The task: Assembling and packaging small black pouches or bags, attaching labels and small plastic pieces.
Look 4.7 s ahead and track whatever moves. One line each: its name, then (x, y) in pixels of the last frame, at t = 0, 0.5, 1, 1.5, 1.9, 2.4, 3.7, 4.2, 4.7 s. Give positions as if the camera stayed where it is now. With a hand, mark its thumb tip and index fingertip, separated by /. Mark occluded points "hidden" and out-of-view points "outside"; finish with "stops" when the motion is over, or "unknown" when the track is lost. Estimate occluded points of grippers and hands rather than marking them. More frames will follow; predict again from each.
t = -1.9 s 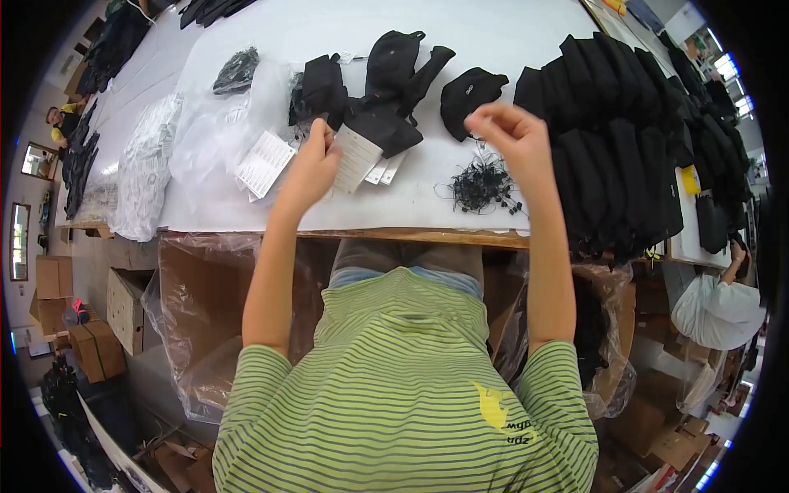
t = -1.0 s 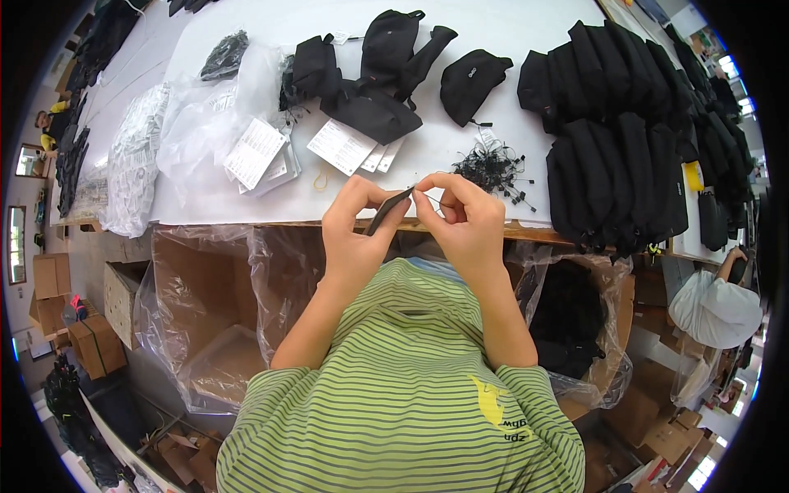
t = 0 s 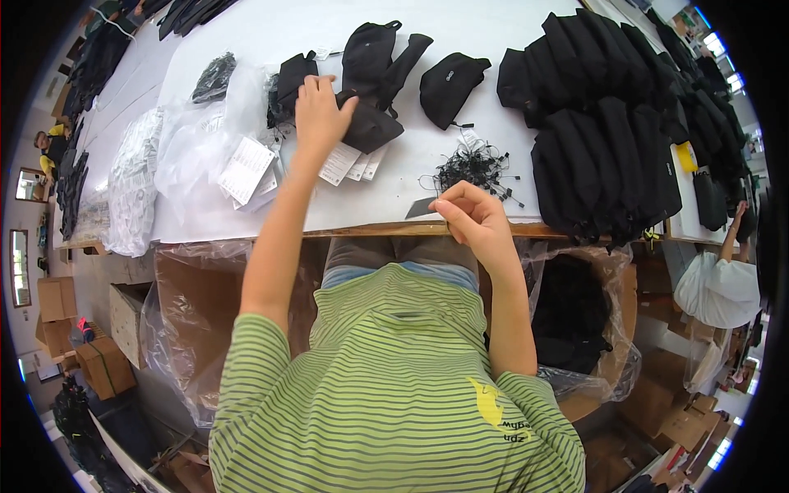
black zip pouch: (370, 126) (404, 123) (411, 139) (415, 153) (409, 149) (409, 149) (421, 174) (425, 178) (412, 208)
black and white hang tag: (422, 208) (438, 182) (421, 195) (402, 209) (435, 201) (430, 221) (404, 284) (461, 292) (427, 284)
black tag string fastener: (438, 205) (433, 179) (431, 188) (428, 198) (426, 208) (430, 212) (416, 257) hidden hidden
left hand: (352, 97)/(335, 79) (405, 134)/(409, 131) (402, 185)/(396, 174) (358, 180)/(358, 175) (415, 209)/(413, 206) (422, 220)/(418, 212) (418, 269)/(412, 248) (449, 287)/(445, 271) (400, 230)/(409, 216)
right hand: (437, 204)/(437, 209) (440, 166)/(438, 167) (417, 197)/(418, 185) (427, 204)/(433, 196) (451, 205)/(461, 206) (438, 212)/(439, 210) (422, 254)/(427, 259) (425, 213)/(442, 208) (455, 233)/(464, 227)

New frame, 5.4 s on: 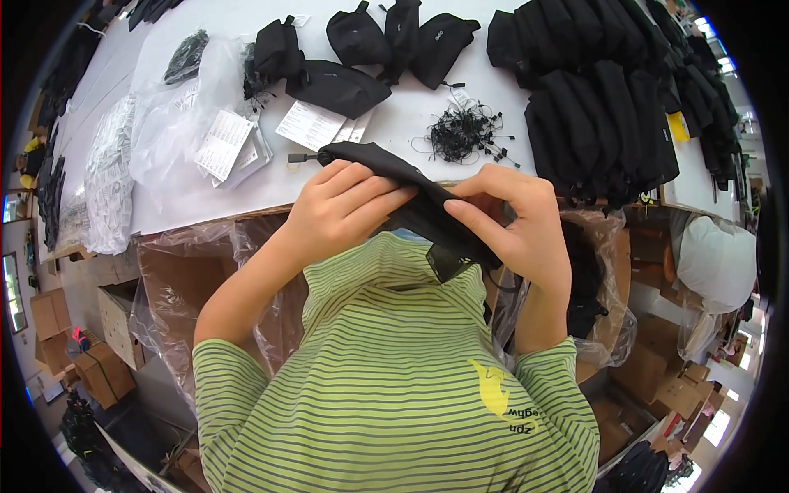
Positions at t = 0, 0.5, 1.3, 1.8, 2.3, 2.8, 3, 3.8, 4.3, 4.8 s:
black zip pouch: (413, 200) (414, 209) (375, 207) (393, 225) (407, 228) (416, 243) (408, 241) (401, 219) stops
black and white hang tag: (448, 263) (474, 256) (479, 224) (543, 175) (505, 149) (435, 226) hidden hidden hidden hidden
handful of white silica gel packets: hidden hidden hidden hidden hidden hidden hidden hidden (192, 92) (167, 36)
left hand: (381, 208)/(403, 190) (383, 222)/(395, 210) (356, 235)/(353, 214) (371, 250)/(370, 232) (384, 254)/(379, 232) (400, 254)/(404, 239) (373, 214)/(371, 201) (219, 100)/(211, 95) (192, 106)/(196, 97) (194, 26)/(191, 29)
right hand: (455, 206)/(460, 198) (455, 184)/(447, 180) (477, 221)/(470, 209) (540, 176)/(534, 176) (511, 145)/(502, 152) (427, 244)/(435, 236) (431, 261)/(436, 243) (433, 247)/(444, 237) stops

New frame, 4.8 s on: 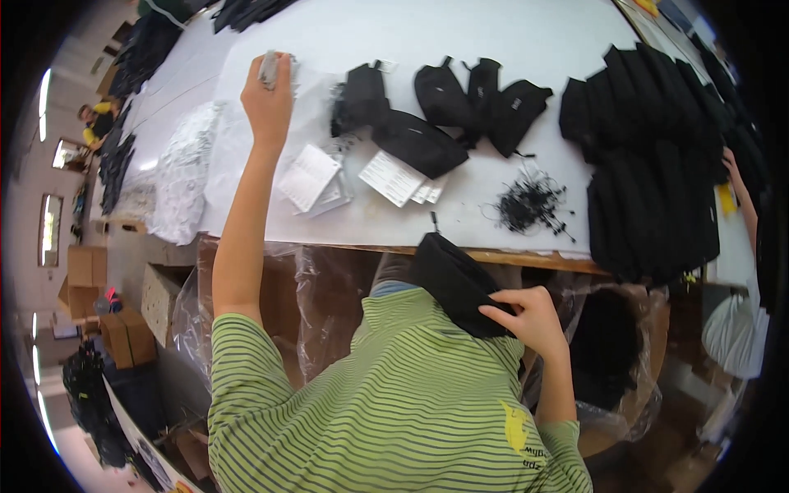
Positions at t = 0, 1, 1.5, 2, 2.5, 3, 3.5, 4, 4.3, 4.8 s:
black zip pouch: (461, 283) (479, 293) (491, 282) (469, 239) (461, 233) (452, 226) (447, 222) (446, 223) (436, 265) (480, 278)
handful of white silica gel packets: (270, 69) (494, 178) stops
white silica gel packet: hidden (475, 160) (516, 243) hidden hidden hidden hidden hidden hidden hidden
left hand: (293, 59)/(288, 61) (468, 157)/(476, 149) (521, 237)/(530, 226) (459, 249)/(455, 219) (457, 236)/(452, 211) (446, 225)/(442, 208) (446, 229)/(441, 202) (442, 233)/(440, 206) (369, 269)/(415, 235) (478, 266)/(483, 232)
right hand: (487, 312)/(495, 298) (501, 321)/(505, 305) (506, 299)/(511, 283) (493, 286)/(501, 270) (491, 277)/(503, 251) (517, 261)/(519, 257) (497, 290)/(516, 267) (492, 291)/(510, 266) (485, 310)/(495, 299) (524, 252)/(524, 235)

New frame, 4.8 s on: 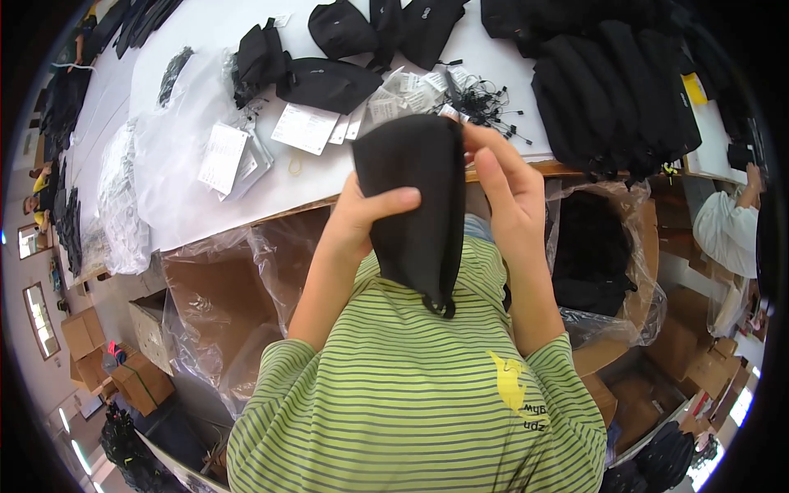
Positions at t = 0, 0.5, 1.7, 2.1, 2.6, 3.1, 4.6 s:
black zip pouch: (415, 207) (414, 206) (408, 175) (470, 189) (675, 95) (673, 88) (673, 88)
black and white hang tag: (303, 128) (303, 128) (303, 128) (303, 128) (303, 128) (303, 128) (348, 148)
left hand: (410, 193)/(411, 154) (412, 163)/(419, 153) (367, 189)/(346, 133) (366, 175)/(377, 171) (478, 477)/(577, 453) (294, 127)/(269, 111) (365, 154)/(363, 145)
right hand: (457, 162)/(453, 143) (455, 155)/(468, 150) (476, 190)/(490, 135) (528, 183)/(533, 167) (685, 121)/(696, 117) (457, 148)/(459, 144) (399, 123)/(390, 104)

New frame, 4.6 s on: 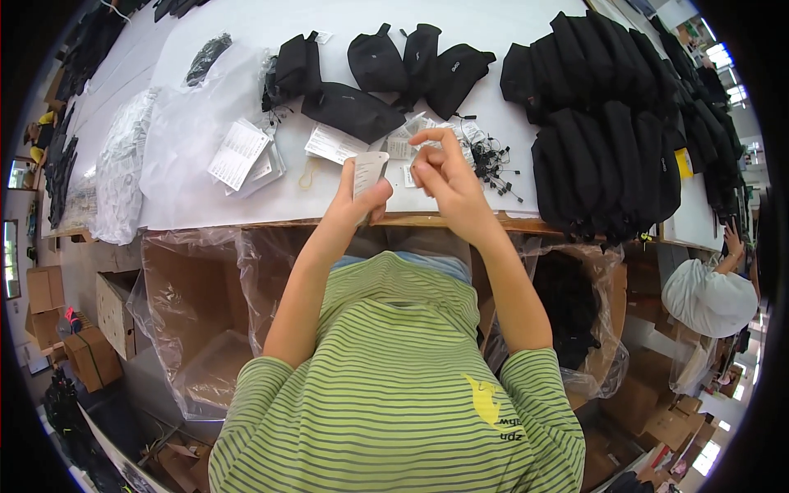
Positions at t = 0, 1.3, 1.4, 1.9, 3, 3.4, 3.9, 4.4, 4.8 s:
black and white hang tag: (369, 175) (399, 200) (400, 203) (401, 198) (405, 199) (402, 215) (399, 208) (404, 209) (409, 238)
black tag string fastener: (412, 150) (429, 183) (430, 183) (430, 185) (427, 204) (419, 215) (429, 199) (437, 208) (427, 213)
left hand: (382, 184)/(380, 176) (408, 201)/(399, 195) (409, 202)/(402, 193) (409, 204)/(417, 185) (412, 211)/(417, 199) (409, 218)/(409, 212) (412, 212)/(404, 190) (416, 217)/(408, 202) (406, 213)/(414, 213)
right hand: (418, 163)/(415, 144) (428, 192)/(437, 171) (429, 192)/(438, 172) (429, 193)/(440, 172) (423, 207)/(423, 214) (420, 213)/(420, 224) (431, 206)/(437, 202) (427, 205)/(435, 199) (433, 215)/(437, 211)

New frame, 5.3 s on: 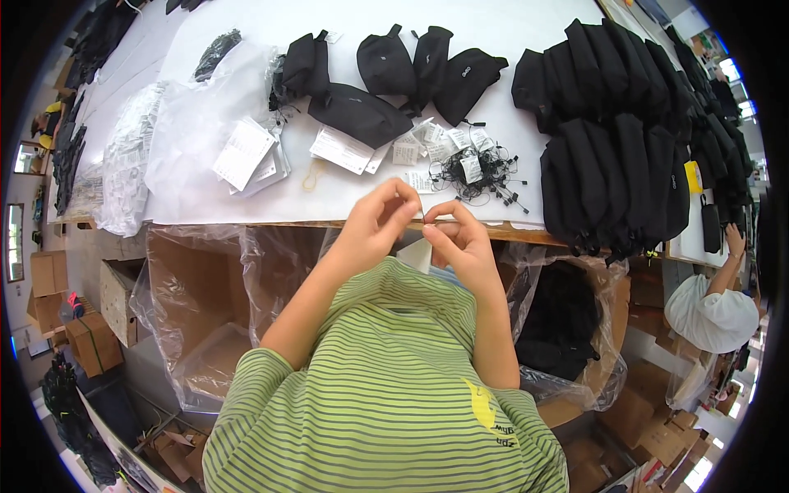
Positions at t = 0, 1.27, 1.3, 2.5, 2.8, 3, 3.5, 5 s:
black zip pouch: (306, 65) (429, 144) (428, 149) (424, 160) (424, 160) (424, 160) (437, 156) (434, 193)
black and white hang tag: (415, 255) (462, 227) (462, 225) (438, 223) (438, 224) (437, 222) (450, 241) (464, 285)
black tag string fastener: (423, 216) hidden hidden (441, 230) (437, 235) (436, 235) (452, 232) hidden
left hand: (416, 208)/(414, 208) (433, 221)/(449, 209) (432, 222)/(444, 210) (428, 236)/(427, 232) (428, 242)/(426, 236) (423, 241)/(421, 235) (440, 217)/(444, 213) (411, 212)/(424, 199)
right hand: (428, 229)/(429, 232) (472, 239)/(473, 238) (467, 237)/(468, 235) (455, 230)/(456, 233) (444, 233)/(442, 231) (443, 234)/(441, 232) (456, 234)/(458, 235) (459, 216)/(461, 212)

